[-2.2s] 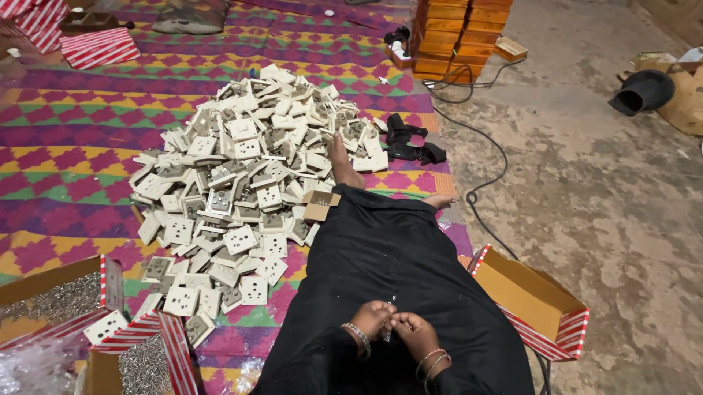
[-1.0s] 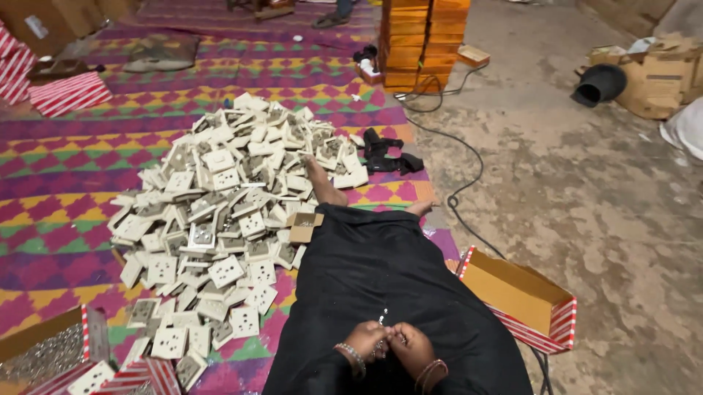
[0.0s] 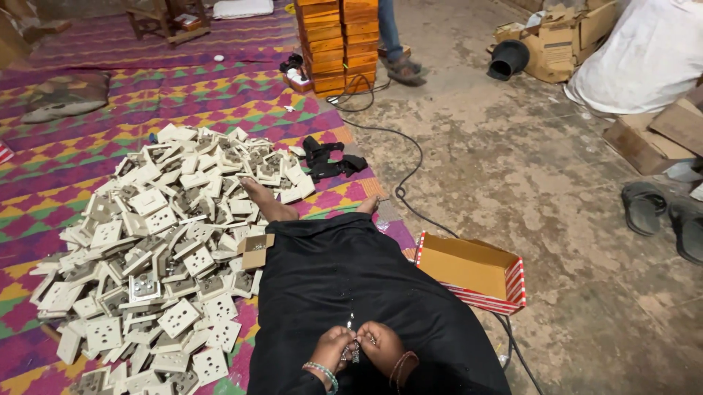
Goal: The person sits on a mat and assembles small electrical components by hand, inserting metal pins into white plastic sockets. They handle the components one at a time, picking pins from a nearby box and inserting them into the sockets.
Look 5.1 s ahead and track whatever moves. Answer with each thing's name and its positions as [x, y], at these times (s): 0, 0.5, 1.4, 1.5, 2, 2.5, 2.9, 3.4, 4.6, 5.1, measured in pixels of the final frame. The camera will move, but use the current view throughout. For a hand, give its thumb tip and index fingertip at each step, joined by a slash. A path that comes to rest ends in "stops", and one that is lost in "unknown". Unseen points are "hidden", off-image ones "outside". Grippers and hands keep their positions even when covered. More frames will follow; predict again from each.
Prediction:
small silver screws: [367, 338] [368, 335] [367, 335] [367, 334] [371, 331] [369, 338] [371, 333] [352, 351] [352, 343] [353, 343]
left hand: [351, 333]/[354, 338] [352, 330]/[354, 336] [357, 322]/[361, 334] [357, 323]/[361, 334] [353, 327]/[357, 339] [355, 328]/[356, 339] [332, 322]/[346, 335] [345, 326]/[357, 341] [345, 337]/[349, 347] [348, 338]/[349, 347]
right hand: [360, 338]/[360, 338] [359, 335]/[358, 336] [361, 333]/[360, 332] [361, 333]/[361, 332] [366, 330]/[364, 330] [368, 333]/[368, 335] [379, 322]/[373, 325] [350, 356]/[349, 350] [353, 343]/[354, 342] [352, 343]/[354, 343]

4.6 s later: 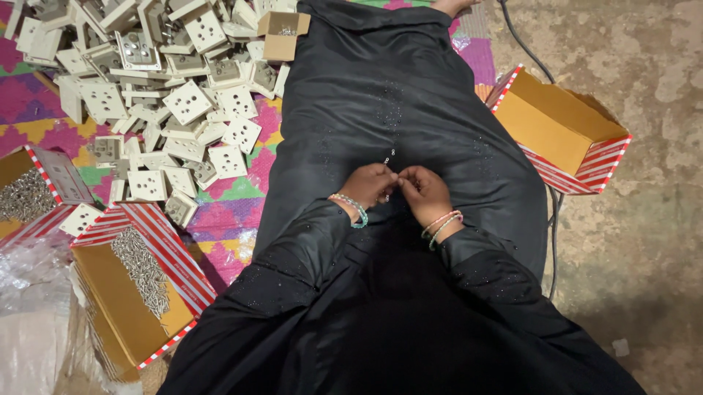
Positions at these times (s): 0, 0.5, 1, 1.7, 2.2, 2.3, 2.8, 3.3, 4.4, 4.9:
handful of small metal pins: [391, 181] [393, 182] [386, 183] [392, 181] [391, 182] [386, 181] [382, 179] [375, 179] [392, 181] [392, 180]
left hand: [394, 170]/[394, 181] [396, 172]/[393, 180] [393, 166]/[393, 183] [392, 167]/[393, 184] [395, 170]/[393, 183] [392, 167]/[391, 180] [383, 155]/[384, 176] [373, 149]/[383, 169] [393, 176]/[395, 182] [394, 174]/[393, 181]
right hand: [400, 180]/[402, 179] [400, 180]/[401, 180] [400, 181]/[401, 181] [404, 177]/[405, 177] [402, 179]/[404, 179] [404, 178]/[405, 177] [416, 173]/[413, 173] [395, 176]/[394, 171] [400, 181]/[400, 176] [402, 180]/[403, 177]

